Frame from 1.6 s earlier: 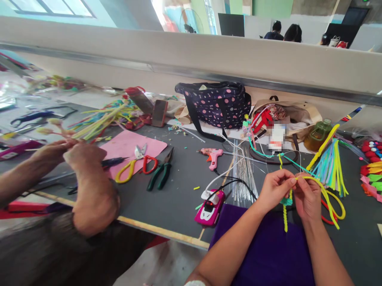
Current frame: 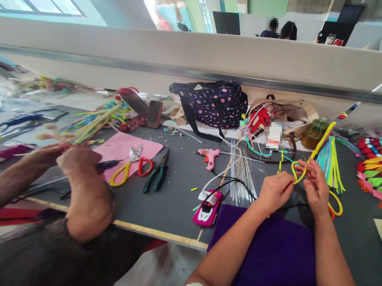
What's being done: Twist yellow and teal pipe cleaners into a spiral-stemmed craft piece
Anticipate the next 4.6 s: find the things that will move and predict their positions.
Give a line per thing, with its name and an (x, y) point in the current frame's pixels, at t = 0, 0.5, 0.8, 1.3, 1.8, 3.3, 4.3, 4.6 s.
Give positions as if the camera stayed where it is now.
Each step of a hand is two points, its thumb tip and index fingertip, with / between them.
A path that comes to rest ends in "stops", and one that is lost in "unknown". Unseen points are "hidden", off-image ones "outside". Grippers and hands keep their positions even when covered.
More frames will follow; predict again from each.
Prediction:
left hand: (293, 184)/(296, 185) (290, 181)/(293, 184) (292, 185)/(293, 188) (286, 176)/(288, 179) (288, 178)/(290, 180) (291, 180)/(292, 183) (291, 193)/(282, 187) (290, 194)/(282, 187)
right hand: (302, 180)/(309, 161) (296, 180)/(293, 176) (297, 181)/(293, 181) (321, 187)/(324, 189) (353, 181)/(355, 178) (300, 180)/(302, 178) (296, 176)/(294, 175) (296, 177)/(294, 176)

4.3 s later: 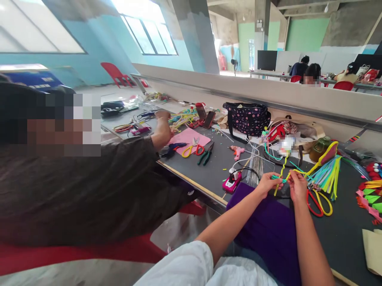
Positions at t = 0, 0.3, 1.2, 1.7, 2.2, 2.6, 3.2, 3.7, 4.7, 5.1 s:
yellow and teal pipe cleaner craft piece: (281, 178) (280, 179) (272, 195) (269, 197) (268, 195) (268, 188) (275, 183) (275, 187) (275, 184) (275, 183)
left hand: (285, 180)/(281, 178) (284, 180)/(280, 177) (273, 199)/(271, 193) (270, 203)/(269, 197) (268, 201)/(268, 195) (267, 191)/(268, 188) (276, 187)/(276, 186) (259, 150)/(280, 158) (273, 154)/(285, 159) (269, 151)/(283, 158)
right hand: (292, 171)/(292, 172) (290, 171)/(291, 171) (287, 184)/(287, 182) (287, 192)/(286, 190) (293, 182)/(295, 186) (289, 177)/(289, 181) (292, 160)/(293, 155) (291, 163)/(290, 162) stops

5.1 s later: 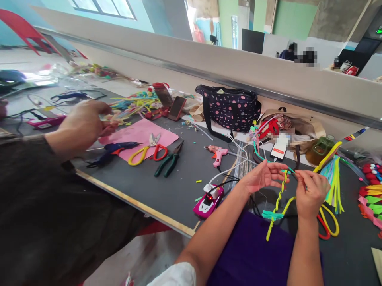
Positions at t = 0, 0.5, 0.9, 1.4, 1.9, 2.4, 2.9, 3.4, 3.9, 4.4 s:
yellow and teal pipe cleaner craft piece: (277, 210) (272, 193) (269, 184) (270, 182) (280, 175) (281, 172) (283, 173) (283, 173) (283, 171) (281, 170)
left hand: (269, 162)/(287, 170) (263, 156)/(277, 159) (253, 150)/(266, 150) (253, 150)/(267, 150) (277, 172)/(280, 168) (282, 176)/(280, 177) (280, 174)/(280, 169) (281, 172)/(278, 174) (279, 171)/(277, 173) (277, 170)/(276, 171)
right hand: (298, 174)/(296, 173) (331, 183)/(329, 178) (284, 183)/(282, 187) (276, 181)/(278, 184) (286, 176)/(286, 178) (286, 176)/(285, 177) (289, 176)/(287, 178) (290, 175)/(289, 177) (287, 176)/(285, 179) (277, 181)/(277, 184)

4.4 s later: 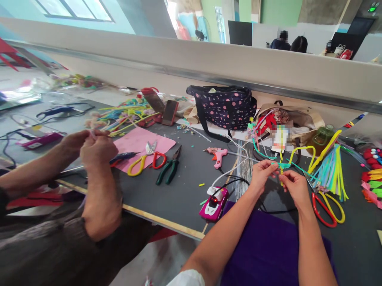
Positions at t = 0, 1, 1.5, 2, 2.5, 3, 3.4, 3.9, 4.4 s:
yellow and teal pipe cleaner craft piece: (282, 164) (284, 169) (284, 169) (283, 169) (281, 168) (281, 169) (288, 181) (292, 188) (276, 195)
left hand: (279, 165)/(278, 166) (281, 167)/(281, 168) (282, 168)/(281, 168) (285, 170)/(282, 172) (284, 169)/(279, 171) (284, 170)/(279, 172) (294, 184)/(287, 182) (261, 162)/(264, 164) (288, 176)/(284, 178)
right hand: (279, 176)/(280, 178) (289, 169)/(288, 171) (290, 170)/(289, 169) (288, 169)/(287, 169) (302, 169)/(307, 165) (312, 168)/(309, 168) (311, 166)/(311, 170) (306, 169)/(306, 171) (287, 172)/(286, 172)

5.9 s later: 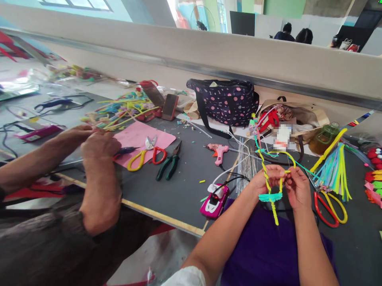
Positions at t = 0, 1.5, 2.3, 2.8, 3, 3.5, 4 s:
yellow and teal pipe cleaner craft piece: (271, 193) (270, 190) (268, 189) (266, 188) stops
right hand: (291, 169)/(290, 173) (270, 177)/(273, 158) (266, 176)/(269, 158) (270, 180)/(266, 170) (273, 181)/(266, 172) stops

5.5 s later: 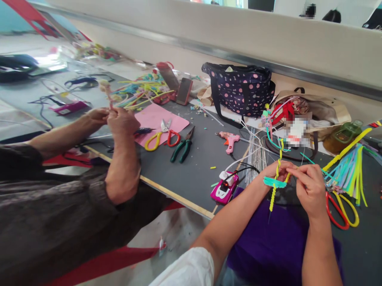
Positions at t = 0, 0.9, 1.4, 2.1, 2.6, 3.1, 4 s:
left hand: (297, 166)/(293, 170) (298, 170)/(295, 171) (298, 168)/(295, 169) (302, 170)/(298, 173) (301, 167)/(297, 171) (300, 167)/(297, 171) (306, 179)/(302, 180)
right hand: (299, 176)/(285, 170) (303, 171)/(300, 170) (304, 170)/(303, 171) (330, 165)/(330, 167) (303, 170)/(301, 174) (305, 171)/(301, 172) (318, 168)/(316, 156)

